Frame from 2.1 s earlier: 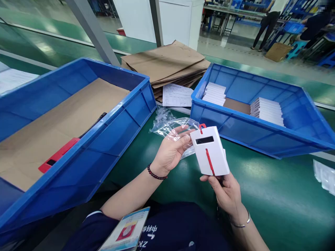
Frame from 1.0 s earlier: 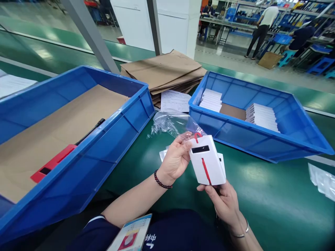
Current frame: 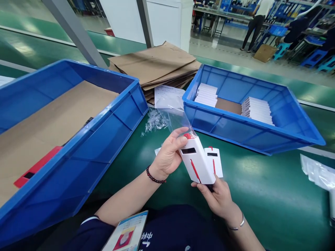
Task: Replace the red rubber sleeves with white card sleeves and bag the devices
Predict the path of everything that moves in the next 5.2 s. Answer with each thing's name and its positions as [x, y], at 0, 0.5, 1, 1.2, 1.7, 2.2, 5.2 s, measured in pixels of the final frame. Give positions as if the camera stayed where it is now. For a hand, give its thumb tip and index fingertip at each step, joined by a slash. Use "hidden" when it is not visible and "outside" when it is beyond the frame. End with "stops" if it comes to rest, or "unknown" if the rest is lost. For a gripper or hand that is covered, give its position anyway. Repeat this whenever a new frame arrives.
white device with red stripe: [196, 160] [199, 159] [208, 159] [199, 158] [199, 155] [193, 160] [328, 204]
white device with red stripe: [214, 162] [214, 162] [214, 162] [214, 162] [214, 162] [214, 162] [234, 161]
clear plastic bag: [177, 119] [185, 116] [194, 109] [189, 116] [191, 122] [187, 131] [325, 194]
left hand: [189, 137]/[187, 130] [196, 148]/[193, 138] [180, 145]/[205, 142] [173, 129]/[205, 130] [188, 159]/[210, 152] [193, 150]/[207, 145] unknown
right hand: [199, 184]/[197, 181] [201, 184]/[198, 179] [209, 183]/[204, 183] [203, 181]/[199, 182] [199, 176]/[197, 183] [197, 178]/[196, 187] [227, 182]/[225, 187]

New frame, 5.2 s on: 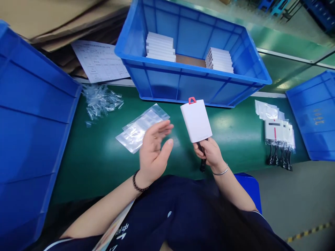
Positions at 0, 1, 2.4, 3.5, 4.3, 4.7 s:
white device with red stripe: [197, 121] [211, 124] [219, 89] [218, 93] [221, 93] [213, 95]
clear plastic bag: [147, 124] [149, 123] [152, 124] [146, 134] [158, 135] [151, 131]
right hand: [198, 142]/[197, 147] [187, 143]/[182, 144] [182, 118]/[186, 122] [189, 115]/[185, 127] [188, 116]/[187, 128] [180, 123]/[183, 128]

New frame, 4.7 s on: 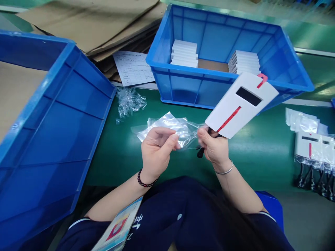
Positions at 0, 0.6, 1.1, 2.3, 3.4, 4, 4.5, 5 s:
white device with red stripe: [241, 105] [254, 104] [254, 102] [256, 104] [253, 102] [240, 109] [208, 128] [188, 134]
clear plastic bag: [170, 134] [178, 128] [177, 130] [167, 131] [179, 130] [170, 124] [141, 103] [132, 102]
left hand: [178, 134]/[173, 133] [166, 128]/[166, 131] [161, 128]/[159, 133] [174, 126]/[172, 127] [189, 143]/[187, 135] [168, 124]/[169, 125] [140, 101]/[141, 108] [139, 100]/[139, 104]
right hand: [200, 129]/[201, 134] [196, 134]/[201, 133] [207, 126]/[205, 125] [213, 128]/[204, 122] [194, 128]/[201, 119] [188, 134]/[195, 124] [188, 153]/[191, 160] [179, 160]/[181, 162]

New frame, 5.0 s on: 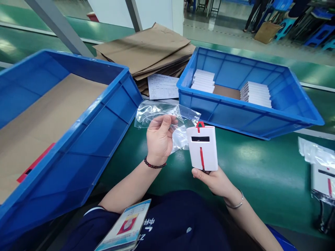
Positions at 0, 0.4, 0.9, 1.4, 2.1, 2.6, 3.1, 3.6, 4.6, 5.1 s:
clear plastic bag: [167, 116] [172, 112] [170, 102] [173, 102] [176, 106] [179, 111] [182, 110] [178, 111] [181, 107] [190, 109]
left hand: [173, 115]/[170, 118] [188, 130]/[181, 119] [190, 130]/[184, 116] [191, 129]/[189, 120] [191, 129]/[190, 124] [190, 128]/[189, 123] [186, 126]/[186, 123] [186, 129]/[187, 122] [183, 133]/[190, 121] [192, 131]/[197, 122]

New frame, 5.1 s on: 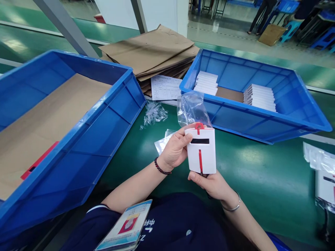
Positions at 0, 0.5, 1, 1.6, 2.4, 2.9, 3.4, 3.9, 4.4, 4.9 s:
white device with red stripe: [201, 150] [202, 151] [207, 152] [208, 153] [208, 156] [212, 156] [205, 153] [208, 150] [203, 149] [193, 138]
clear plastic bag: [192, 112] [194, 111] [200, 116] [201, 123] [200, 125] [209, 119] [198, 120] [206, 131] [202, 143] [192, 137]
left hand: [193, 134]/[198, 125] [199, 134]/[199, 127] [201, 134]/[201, 128] [205, 141]/[206, 136] [214, 143]/[211, 139] [215, 157]/[218, 148] [201, 145]/[220, 140] [212, 169]/[223, 157] [215, 157]/[216, 145] [201, 137]/[205, 134]
right hand: [189, 174]/[190, 178] [191, 175]/[193, 178] [196, 177]/[196, 177] [198, 178]/[198, 178] [199, 181]/[201, 186] [200, 181]/[200, 186] [199, 177]/[198, 189] [201, 175]/[199, 185] [196, 172]/[195, 182] [203, 164]/[200, 166]

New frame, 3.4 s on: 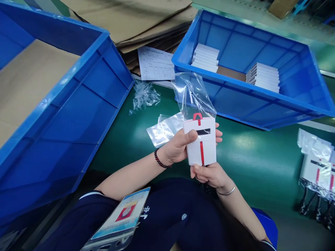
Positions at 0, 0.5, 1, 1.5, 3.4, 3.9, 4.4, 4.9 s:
white device with red stripe: [201, 141] [203, 137] [198, 134] [188, 121] hidden hidden hidden [311, 170]
clear plastic bag: [194, 100] [203, 115] [197, 128] [187, 119] hidden hidden hidden [315, 164]
left hand: [196, 132]/[218, 126] [208, 159]/[220, 145] [212, 145]/[213, 132] [197, 122]/[201, 119] [13, 163]/[5, 141] [27, 157]/[13, 146] outside unknown
right hand: [193, 166]/[192, 176] [196, 163]/[193, 173] [191, 161]/[189, 170] [199, 152]/[195, 154] [193, 145]/[194, 131] unknown

